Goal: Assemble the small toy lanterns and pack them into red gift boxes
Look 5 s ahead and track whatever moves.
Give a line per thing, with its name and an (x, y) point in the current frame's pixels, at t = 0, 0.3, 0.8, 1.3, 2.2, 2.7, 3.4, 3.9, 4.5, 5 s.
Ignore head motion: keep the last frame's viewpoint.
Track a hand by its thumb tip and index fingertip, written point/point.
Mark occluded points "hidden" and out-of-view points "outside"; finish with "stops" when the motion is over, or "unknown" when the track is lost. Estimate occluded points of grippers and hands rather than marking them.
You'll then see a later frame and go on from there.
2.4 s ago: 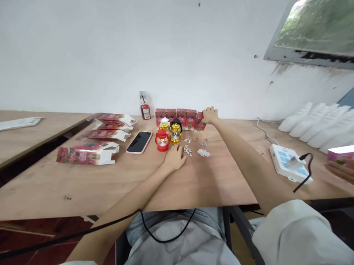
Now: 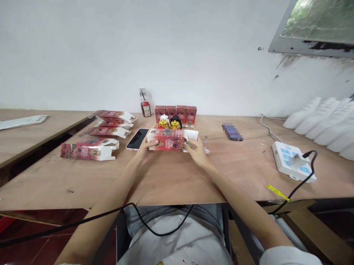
red gift box: (168, 140) (168, 139) (150, 122) (144, 120) (181, 145) (185, 137) (188, 134) (199, 127) (175, 147) (164, 137)
black toy lantern: hidden hidden (211, 132) (214, 141) stops
left hand: (160, 141)/(159, 127) (158, 141)/(157, 126) (137, 126)/(148, 127) (144, 127)/(160, 129) (170, 144)/(167, 144) (168, 139)/(172, 141) (178, 159)/(181, 153) (178, 161)/(185, 149) (165, 145)/(179, 148) (161, 137)/(162, 136)
right hand: (183, 145)/(182, 140) (188, 139)/(188, 141) (227, 123)/(223, 126) (224, 127)/(223, 130) (175, 156)/(177, 147) (178, 149)/(181, 142) (187, 140)/(188, 137) (197, 134)/(198, 129) (183, 156)/(179, 152) (179, 150)/(175, 152)

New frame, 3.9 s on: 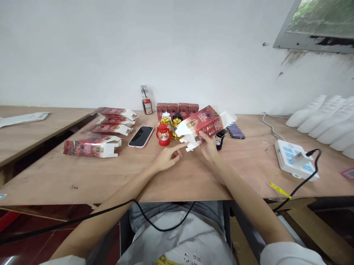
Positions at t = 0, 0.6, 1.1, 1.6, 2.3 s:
red gift box: (202, 124) (177, 144) (166, 135) (167, 133) (164, 142)
left hand: (180, 158)/(187, 147) (168, 142)/(182, 145) (163, 135)/(164, 134) (163, 132)/(166, 129) (161, 137)/(174, 131)
right hand: (199, 132)/(201, 127) (185, 154)/(181, 150) (181, 148)/(177, 150) (188, 139)/(184, 134) (181, 154)/(172, 145)

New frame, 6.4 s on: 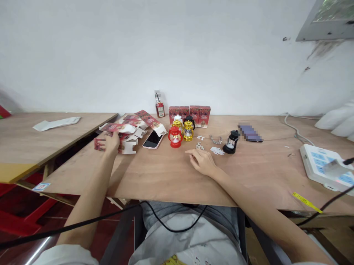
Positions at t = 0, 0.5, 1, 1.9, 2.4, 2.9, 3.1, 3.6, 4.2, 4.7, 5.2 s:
black toy lantern: (231, 142) (231, 142) (218, 143) (197, 145) (189, 143) (189, 140) (192, 143) (190, 142) (189, 144) (188, 143) (184, 140)
opened red gift box: (150, 122) (152, 123) (137, 119) (134, 118) stops
left hand: (116, 132)/(105, 137) (156, 127)/(163, 125) (139, 117)/(141, 114) (198, 147)/(195, 145) (193, 147)/(186, 144) (188, 139)/(184, 140) (189, 140)/(186, 141) (182, 137)/(183, 141) (181, 137)/(181, 142) (180, 138)/(180, 142) (176, 136)/(175, 139)
right hand: (192, 156)/(186, 154) (194, 155)/(187, 151) (219, 136)/(221, 127) (201, 142)/(203, 138) (195, 147)/(195, 147) (213, 137)/(211, 137) (204, 142)/(203, 144) (202, 141)/(203, 143) (202, 141)/(203, 140) stops

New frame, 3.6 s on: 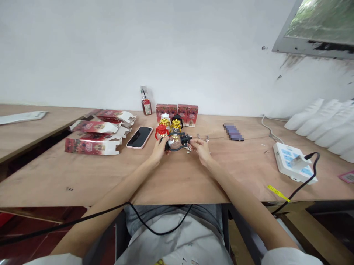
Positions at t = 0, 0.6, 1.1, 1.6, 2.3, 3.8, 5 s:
small white battery cover: hidden hidden hidden hidden (171, 141) (178, 146) (179, 146)
left hand: (169, 137)/(170, 141) (168, 137)/(168, 142) (167, 137)/(167, 141) (163, 136)/(162, 138) (180, 146)/(173, 134) (178, 149)/(178, 139) (180, 152)/(179, 141)
right hand: (189, 140)/(190, 143) (189, 141)/(190, 140) (189, 141)/(190, 140) (189, 140)/(188, 139) (206, 139)/(203, 140) (180, 143)/(180, 144) (183, 149)/(183, 144)

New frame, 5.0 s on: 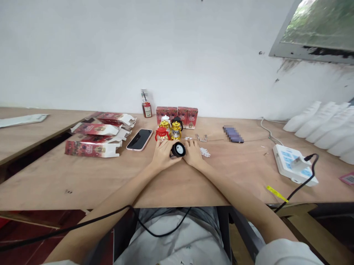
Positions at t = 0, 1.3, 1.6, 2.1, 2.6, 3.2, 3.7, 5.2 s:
right hand: (183, 152)/(184, 146) (182, 152)/(178, 148) (181, 153)/(176, 149) (187, 152)/(181, 149) (186, 150)/(181, 146) (185, 147)/(181, 147) (184, 146)/(182, 144) (179, 152)/(175, 152)

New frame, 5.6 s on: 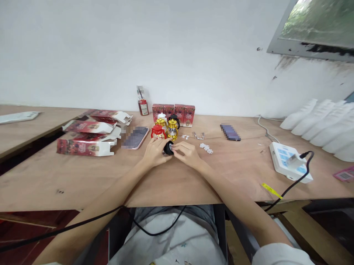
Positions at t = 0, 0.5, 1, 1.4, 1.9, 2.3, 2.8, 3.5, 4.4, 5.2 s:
small white battery cover: (171, 147) (171, 147) (181, 137) hidden hidden hidden hidden hidden hidden hidden
right hand: (174, 151)/(171, 152) (174, 149)/(173, 152) (183, 139)/(183, 142) (199, 142)/(197, 137) (175, 146)/(176, 146) (176, 148)/(174, 149) stops

